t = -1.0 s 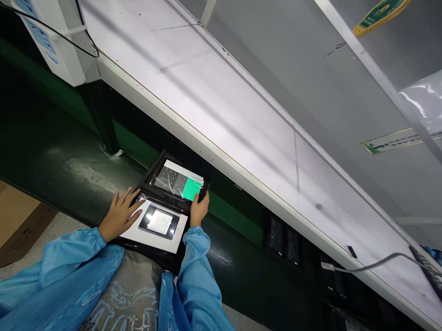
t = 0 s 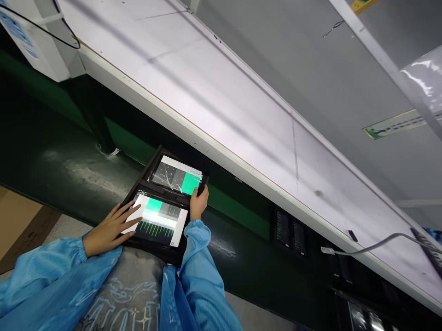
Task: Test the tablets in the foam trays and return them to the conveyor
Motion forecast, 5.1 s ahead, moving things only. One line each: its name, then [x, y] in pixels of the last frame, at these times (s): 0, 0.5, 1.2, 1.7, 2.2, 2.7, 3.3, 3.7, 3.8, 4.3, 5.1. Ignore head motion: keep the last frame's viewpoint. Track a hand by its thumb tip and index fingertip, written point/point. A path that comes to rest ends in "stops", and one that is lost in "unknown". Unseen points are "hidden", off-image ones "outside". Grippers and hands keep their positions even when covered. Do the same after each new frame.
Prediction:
left hand: [131, 232]/[142, 221] [142, 211]/[149, 204] [137, 219]/[149, 209] [152, 170]/[151, 160] [157, 168]/[157, 160] [164, 173]/[169, 170] [162, 171]/[166, 166] [163, 170]/[166, 166] [163, 170]/[166, 166] [162, 169]/[166, 166] [130, 192]/[135, 188]
right hand: [198, 189]/[204, 185] [197, 189]/[204, 185] [197, 189]/[204, 185] [199, 187]/[202, 183] [197, 188]/[204, 181] [200, 187]/[205, 182] [184, 182]/[182, 174] [180, 179]/[183, 173] [179, 179]/[184, 173] [182, 179]/[187, 172] unknown

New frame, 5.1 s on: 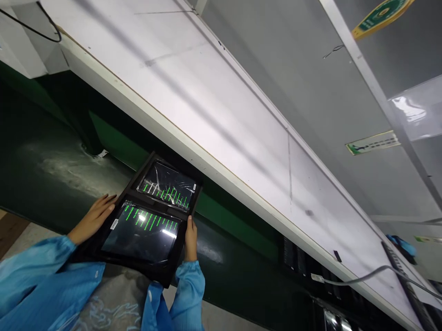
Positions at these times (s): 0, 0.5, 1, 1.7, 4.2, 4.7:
black foam tray with two tablets: [155, 207] [205, 225] [234, 235] [251, 230] stops
black foam tray with two tablets: hidden [159, 207] [159, 207] [162, 208] [151, 208] [145, 215]
left hand: [115, 201]/[121, 195] [171, 212]/[182, 201] [137, 188]/[143, 176] [162, 166]/[160, 164] [135, 153]/[135, 155] unknown

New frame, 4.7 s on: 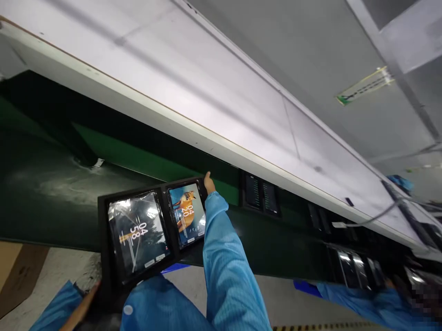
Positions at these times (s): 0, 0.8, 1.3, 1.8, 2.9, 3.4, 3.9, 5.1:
black foam tray with two tablets: [159, 215] [153, 228] [158, 219] [157, 219] [164, 205] stops

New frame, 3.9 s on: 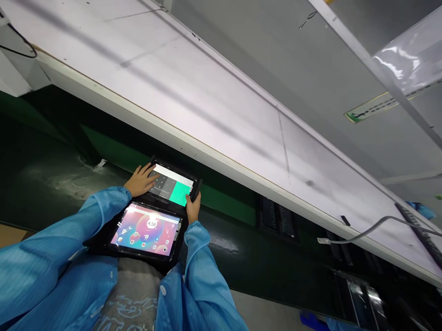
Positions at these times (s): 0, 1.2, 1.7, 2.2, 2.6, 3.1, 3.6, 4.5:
left hand: [154, 182]/[159, 176] [156, 172]/[147, 162] [148, 166]/[146, 163] [150, 166]/[147, 163] [133, 194]/[128, 181] [128, 210]/[121, 192] [132, 215]/[123, 191] [130, 206]/[127, 189]
right hand: [187, 195]/[196, 188] [189, 193]/[196, 189] [185, 198]/[196, 189] [186, 195]/[196, 189] [179, 221]/[191, 209] [167, 242]/[188, 222] stops

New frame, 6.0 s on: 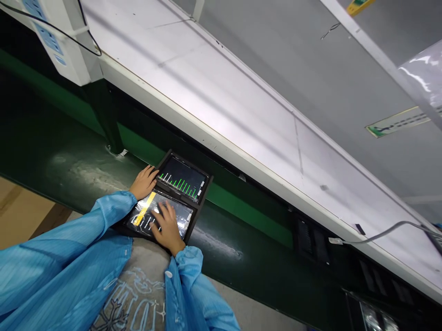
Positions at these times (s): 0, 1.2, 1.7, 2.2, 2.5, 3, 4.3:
black foam tray with two tablets: [171, 198] [230, 247] [245, 232] [261, 217] [271, 207] stops
left hand: [155, 180]/[158, 171] [175, 201]/[179, 191] unknown
right hand: [151, 224]/[149, 211] [240, 278]/[234, 272] unknown

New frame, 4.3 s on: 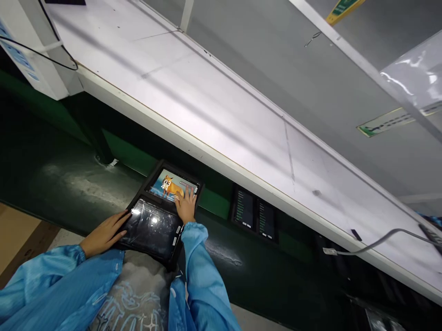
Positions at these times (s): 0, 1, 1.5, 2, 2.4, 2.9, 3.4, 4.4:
left hand: [123, 231]/[130, 214] [134, 210]/[133, 196] [124, 227]/[123, 212] [124, 223]/[123, 210] [135, 201]/[133, 191] [156, 185]/[155, 174] [160, 186]/[164, 179] [160, 181]/[161, 172]
right hand: [176, 198]/[177, 192] [178, 214]/[180, 206] [155, 197]/[156, 189] [184, 213]/[193, 208] [192, 205]/[200, 202] [190, 200]/[199, 195] stops

